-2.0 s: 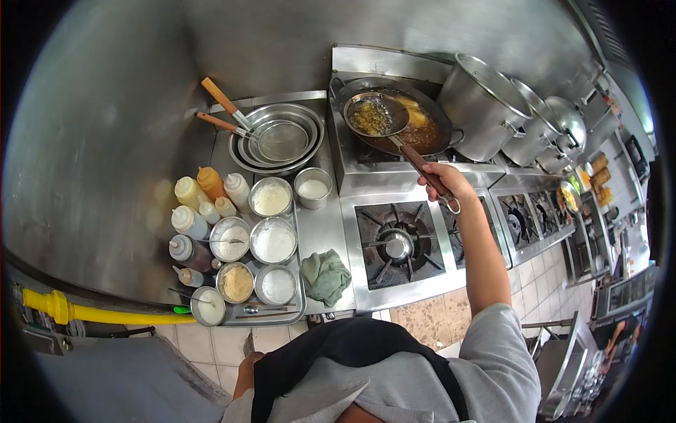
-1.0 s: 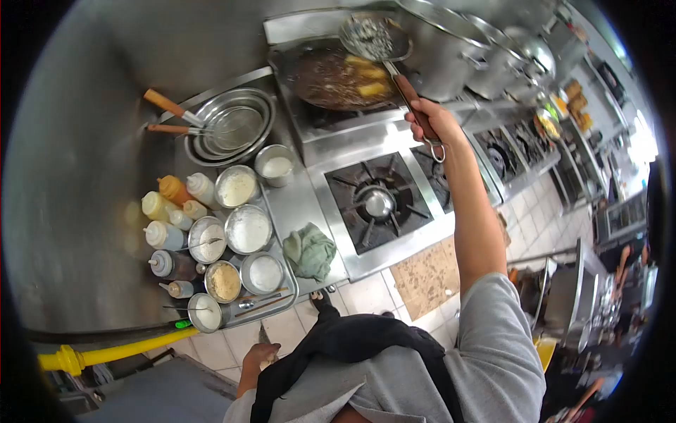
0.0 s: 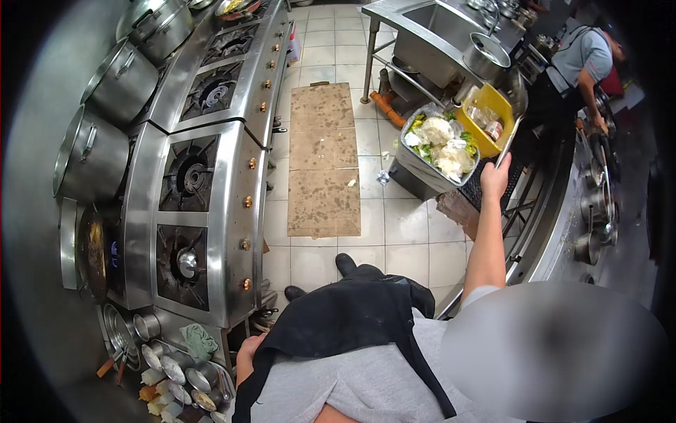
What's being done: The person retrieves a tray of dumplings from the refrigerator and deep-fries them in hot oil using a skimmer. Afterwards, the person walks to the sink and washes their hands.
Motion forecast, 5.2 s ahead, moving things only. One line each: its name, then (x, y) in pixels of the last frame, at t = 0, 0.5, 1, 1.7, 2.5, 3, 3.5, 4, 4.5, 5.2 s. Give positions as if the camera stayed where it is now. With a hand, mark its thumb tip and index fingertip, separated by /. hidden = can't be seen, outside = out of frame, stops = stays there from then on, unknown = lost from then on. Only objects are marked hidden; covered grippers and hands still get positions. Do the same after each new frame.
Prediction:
wire skimmer with wooden handle: (515, 119) (491, 128) (120, 149) (73, 248) (84, 294) (69, 268) (80, 244) (78, 259) (70, 251) (87, 270)
bunch of small round dumplings: (266, 373) (259, 355) hidden hidden hidden hidden hidden hidden hidden hidden
left hand: (271, 336)/(265, 344) (267, 339)/(260, 349) (260, 352)/(261, 360) (266, 372)/(276, 379) (257, 367)/(265, 374) stops
right hand: (490, 165)/(505, 155) (475, 182)/(485, 168) (186, 194)/(176, 169) (87, 241)/(87, 238) (91, 281)/(95, 281) (82, 261)/(84, 259) (95, 238)/(96, 233) (93, 254)/(94, 250) (87, 247)/(88, 243) (96, 261)/(100, 260)

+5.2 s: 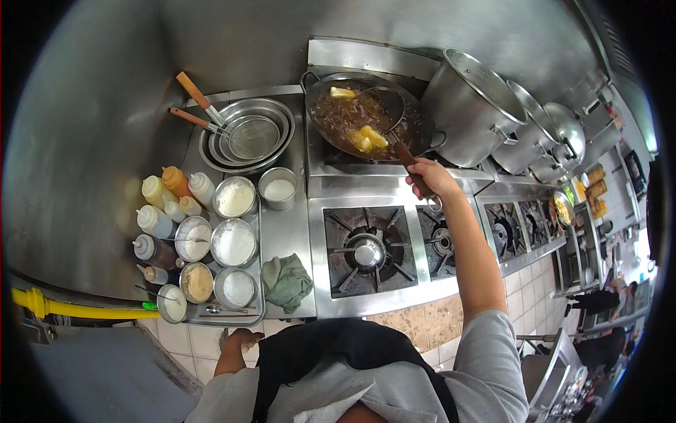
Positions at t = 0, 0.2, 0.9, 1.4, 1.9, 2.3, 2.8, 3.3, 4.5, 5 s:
wire skimmer with wooden handle: (389, 134) (384, 136) (408, 116) (418, 123) (378, 134) (379, 146) (387, 153) (444, 117) (477, 98) (440, 121)
left hand: (264, 336)/(251, 344) (262, 339)/(250, 345) (261, 336)/(249, 344) (263, 337)/(249, 346) (260, 339)/(248, 346) (260, 337)/(248, 346) (262, 339)/(250, 348) (262, 339)/(250, 347) (263, 344)/(250, 347) (261, 351)/(248, 354)
right hand: (411, 167)/(405, 165) (413, 166)/(408, 169) (434, 155)/(428, 156) (430, 164)/(427, 159) (406, 158)/(405, 163) (413, 178)/(410, 183) (431, 194)/(419, 194) (453, 163)/(453, 153) (490, 123)/(481, 129) (456, 174)/(448, 176)

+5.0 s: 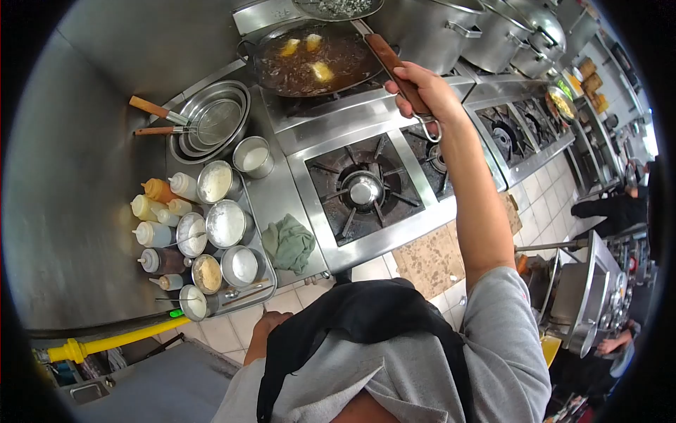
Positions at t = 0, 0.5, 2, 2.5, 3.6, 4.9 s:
wire skimmer with wooden handle: (359, 25) (536, 196) (511, 317) (485, 304) (398, 97) (322, 85)
bunch of small round dumplings: hidden hidden (422, 240) (452, 236) (356, 58) (312, 62)
left hand: (290, 321)/(280, 328) (313, 313)/(300, 316) (472, 283)/(465, 272) (498, 282)/(507, 265) (353, 288)/(350, 287) (332, 259)/(330, 258)
right hand: (402, 72)/(394, 77) (545, 277)/(541, 262) (501, 364)/(501, 358) (504, 371)/(503, 352) (477, 175)/(462, 168) (414, 159)/(401, 164)

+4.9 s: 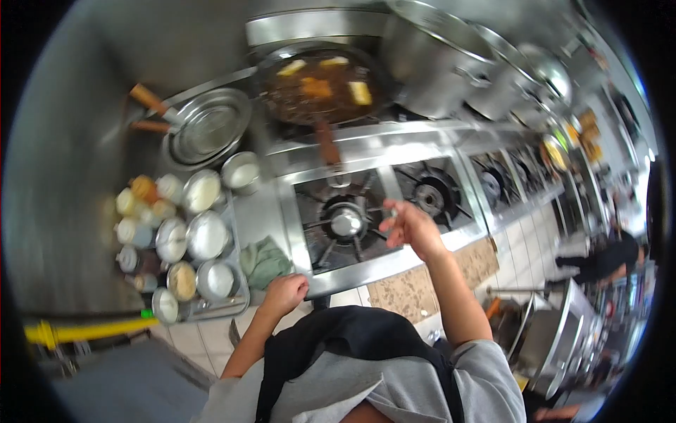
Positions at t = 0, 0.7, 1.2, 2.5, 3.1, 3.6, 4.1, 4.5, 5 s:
chrome faucet handle: hidden hidden hidden (575, 355) (565, 366) (570, 363) (570, 363) (570, 363) (564, 364)
left hand: (306, 287)/(305, 286) (460, 286)/(450, 283) (531, 277)/(523, 287) (576, 251)/(572, 250) (591, 307)/(590, 305) (570, 350)/(566, 352) (580, 339)/(575, 346) (585, 320)/(584, 320) (569, 243)/(567, 241)
right hand: (400, 206)/(387, 207) (453, 371)/(450, 371) (440, 392)/(436, 393) (572, 346)/(568, 350) (563, 366)/(561, 365) (566, 359)/(565, 358) (577, 343)/(574, 344) (573, 360)/(577, 364) (566, 356)/(568, 363)

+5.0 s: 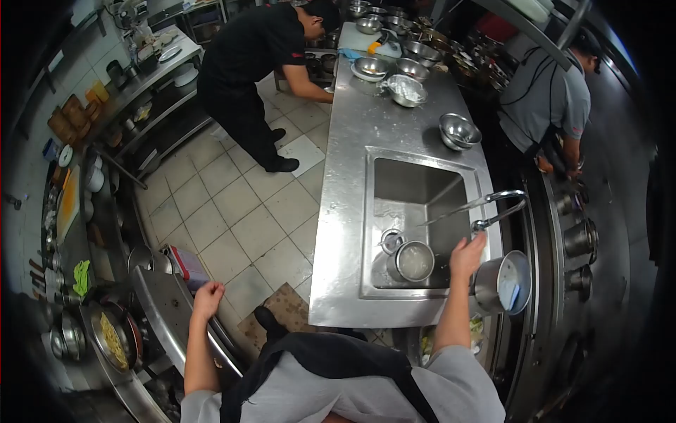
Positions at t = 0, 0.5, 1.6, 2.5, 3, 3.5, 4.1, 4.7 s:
left hand: (222, 288)/(221, 290) (170, 293)/(169, 293) (162, 216)/(162, 214) (161, 156)/(163, 164) (155, 125)/(160, 134) (173, 84)/(177, 88) (164, 92)/(163, 102) (150, 89)/(152, 99)
right hand: (466, 240)/(483, 232) (470, 237)/(480, 231) (273, 206)/(285, 204) (234, 152)/(241, 156) (226, 110)/(232, 113) (169, 108)/(171, 110) (161, 105)/(164, 105) (143, 115)/(141, 119)

